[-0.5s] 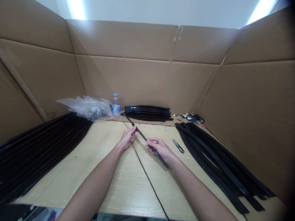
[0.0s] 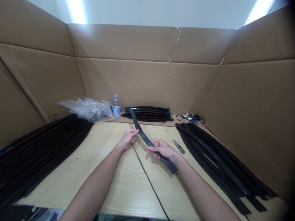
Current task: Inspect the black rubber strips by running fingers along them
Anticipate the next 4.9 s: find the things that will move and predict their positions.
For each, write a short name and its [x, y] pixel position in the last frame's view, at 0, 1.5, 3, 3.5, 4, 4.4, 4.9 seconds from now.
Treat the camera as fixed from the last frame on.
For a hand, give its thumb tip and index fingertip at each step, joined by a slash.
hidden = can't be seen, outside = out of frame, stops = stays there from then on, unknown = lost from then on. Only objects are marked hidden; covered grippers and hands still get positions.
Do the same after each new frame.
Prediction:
right hand: [149, 148]/[154, 146] [148, 149]/[149, 148] [147, 144]/[149, 147] [148, 142]/[151, 144] [146, 145]/[151, 143] [148, 141]/[149, 143] [147, 146]/[150, 147]

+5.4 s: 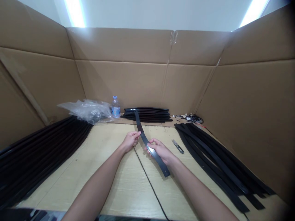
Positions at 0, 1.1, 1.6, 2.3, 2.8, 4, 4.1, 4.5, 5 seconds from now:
left hand: [140, 132]/[138, 137] [140, 132]/[138, 137] [140, 132]/[138, 137] [140, 132]/[138, 137] [141, 134]/[138, 138] [141, 133]/[138, 137] [141, 134]/[138, 138] [141, 134]/[138, 139] [144, 136]/[144, 136]
right hand: [147, 144]/[151, 143] [146, 143]/[148, 143] [146, 146]/[148, 140] [146, 143]/[146, 141] [147, 148]/[150, 145] [149, 140]/[151, 143] [147, 142]/[149, 143] [146, 149]/[148, 145] [146, 151]/[153, 147]

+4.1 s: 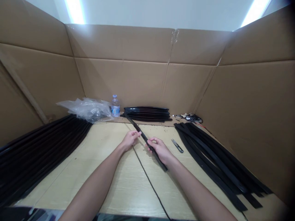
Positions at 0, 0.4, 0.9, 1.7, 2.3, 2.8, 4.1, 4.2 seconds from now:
right hand: [147, 141]/[149, 142] [145, 148]/[148, 144] [146, 150]/[152, 146] [148, 141]/[153, 144] [147, 144]/[148, 143] [148, 143]/[149, 141] [148, 148]/[154, 143] [149, 146]/[155, 143]

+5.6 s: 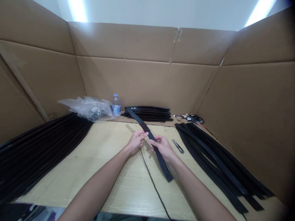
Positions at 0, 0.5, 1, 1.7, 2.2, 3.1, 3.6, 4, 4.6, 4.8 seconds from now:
long curved black strip: [152, 138] [156, 140] [156, 141] [155, 140] [154, 139] [148, 142] [145, 138] [141, 135] [142, 137] [143, 135]
thin black cord: [153, 180] [156, 183] [158, 183] [157, 182] [156, 181] [151, 179] [147, 179] stops
left hand: [148, 133]/[148, 136] [155, 139]/[154, 142] [153, 137]/[152, 140] [152, 137]/[152, 139] [150, 136]/[149, 138] [142, 132]/[138, 135] [138, 132]/[137, 133] [137, 130]/[134, 134] stops
right hand: [150, 140]/[155, 140] [154, 135]/[154, 140] [154, 134]/[154, 143] [155, 134]/[153, 140] [155, 135]/[152, 140] [151, 149]/[149, 150] [153, 143]/[150, 149] [152, 142]/[151, 149] [149, 144]/[151, 151] [148, 147]/[155, 146]

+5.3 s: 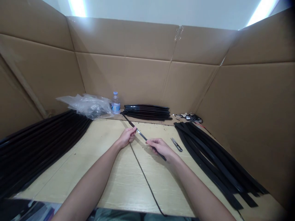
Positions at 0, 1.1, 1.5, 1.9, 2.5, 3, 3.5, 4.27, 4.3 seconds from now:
left hand: [136, 127]/[133, 134] [139, 130]/[134, 134] [138, 129]/[134, 134] [140, 131]/[134, 136] [140, 131]/[136, 136] [139, 129]/[135, 136] [141, 132]/[135, 137] stops
right hand: [147, 142]/[148, 145] [144, 144]/[150, 143] [146, 141]/[148, 141] [145, 148]/[150, 146] [145, 143]/[147, 143] [147, 139]/[149, 142] [146, 148]/[151, 144] [145, 144]/[148, 144] [145, 144]/[148, 143]

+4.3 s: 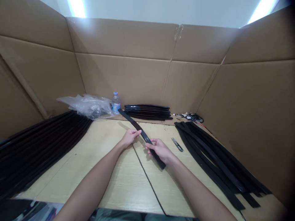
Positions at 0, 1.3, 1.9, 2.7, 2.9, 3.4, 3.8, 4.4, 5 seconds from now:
right hand: [145, 144]/[148, 143] [147, 141]/[149, 141] [148, 138]/[149, 141] [147, 139]/[151, 141] [147, 141]/[149, 139] [144, 143]/[149, 142] [149, 137]/[152, 141] [146, 146]/[149, 145] [149, 140]/[151, 141]

